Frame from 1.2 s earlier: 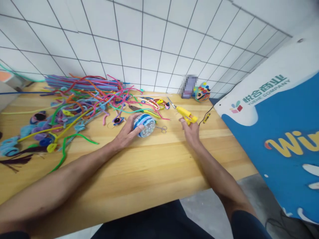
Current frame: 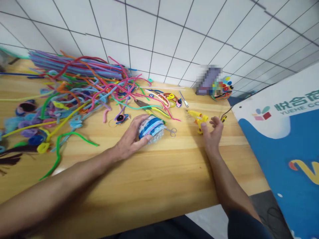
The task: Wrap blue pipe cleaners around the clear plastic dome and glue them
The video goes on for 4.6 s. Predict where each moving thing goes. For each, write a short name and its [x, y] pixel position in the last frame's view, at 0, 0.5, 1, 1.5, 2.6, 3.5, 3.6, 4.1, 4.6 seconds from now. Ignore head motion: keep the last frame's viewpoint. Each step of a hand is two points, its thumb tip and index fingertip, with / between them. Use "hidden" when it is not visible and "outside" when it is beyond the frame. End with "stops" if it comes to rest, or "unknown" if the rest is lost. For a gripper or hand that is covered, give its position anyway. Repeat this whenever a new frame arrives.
left hand: [150, 137]/[149, 117] [150, 136]/[151, 116] [152, 137]/[153, 118] [151, 138]/[154, 118] [152, 136]/[155, 120] [150, 136]/[154, 120] [151, 138]/[154, 120] [152, 138]/[154, 121] [154, 136]/[151, 119]
right hand: [202, 123]/[212, 117] [165, 131]/[166, 123] [159, 129]/[162, 131] [158, 129]/[162, 131] [157, 131]/[161, 132] stops

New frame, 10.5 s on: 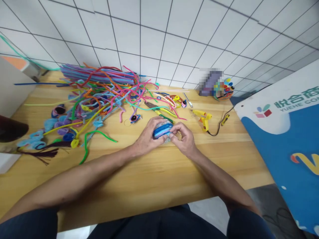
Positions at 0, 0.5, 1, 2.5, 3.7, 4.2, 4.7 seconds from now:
yellow hot glue gun: [203, 118] [203, 118] [203, 118] [202, 116] [185, 139] stops
left hand: [166, 136]/[168, 122] [167, 136]/[167, 122] [164, 134]/[162, 119] [163, 135]/[162, 118] [162, 132]/[161, 115] stops
right hand: [170, 134]/[171, 133] [170, 134]/[171, 132] [169, 133]/[170, 131] [199, 123]/[206, 120] [182, 143]/[180, 135] stops

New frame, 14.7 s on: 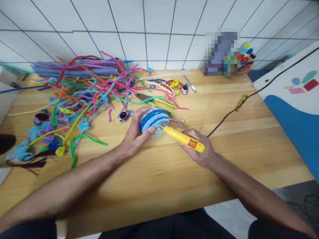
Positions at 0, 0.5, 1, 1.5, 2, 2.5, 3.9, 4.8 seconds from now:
yellow hot glue gun: [184, 139] [183, 139] [184, 138] [222, 101] [209, 102] [207, 106] stops
small metal scissors: [179, 122] [179, 122] [179, 122] [179, 122] [179, 122] [175, 120] [162, 133] [162, 132]
right hand: [180, 142]/[180, 137] [179, 143]/[178, 137] [180, 142]/[180, 136] [208, 110]/[206, 109] [206, 107]/[211, 104] [178, 122]/[176, 121] [167, 136]/[159, 134] [167, 135]/[159, 132]

